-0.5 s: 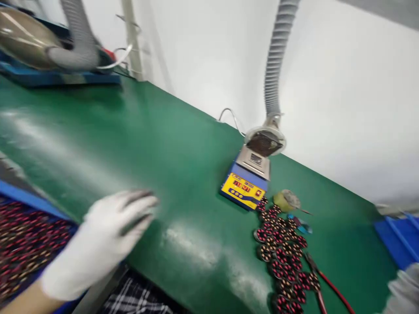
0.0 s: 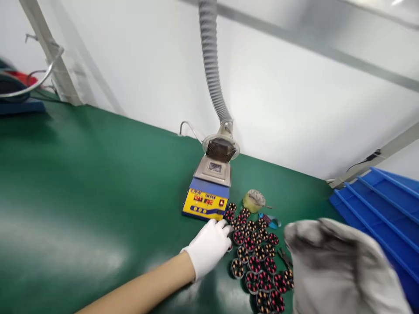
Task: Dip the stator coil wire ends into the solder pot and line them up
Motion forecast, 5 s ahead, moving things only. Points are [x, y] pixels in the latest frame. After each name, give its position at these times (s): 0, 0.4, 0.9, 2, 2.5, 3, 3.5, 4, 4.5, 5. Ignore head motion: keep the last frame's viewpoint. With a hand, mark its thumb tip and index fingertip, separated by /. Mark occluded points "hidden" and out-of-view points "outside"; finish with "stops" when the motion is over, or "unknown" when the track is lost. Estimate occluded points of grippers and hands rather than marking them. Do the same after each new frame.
round stator with red copper coils: hidden [258, 197] [236, 210] [237, 204] [232, 201] [241, 201] [233, 208] [229, 202] [230, 206] [222, 206]
left hand: [228, 241]/[227, 242] [246, 210]/[250, 188] [235, 217]/[241, 204] [228, 216]/[239, 189] [227, 196]/[228, 186] [232, 214]/[241, 186] [218, 185]/[218, 181] [225, 188]/[227, 176] [228, 191]/[227, 182] [227, 191]/[227, 183]
right hand: [342, 231]/[326, 217] [266, 204]/[260, 187] [241, 215]/[244, 203] [252, 201]/[238, 193] [241, 201]/[234, 190] [257, 197]/[242, 192] [249, 204]/[233, 195] [224, 208]/[239, 201] [228, 208]/[235, 208] [219, 210]/[231, 205]

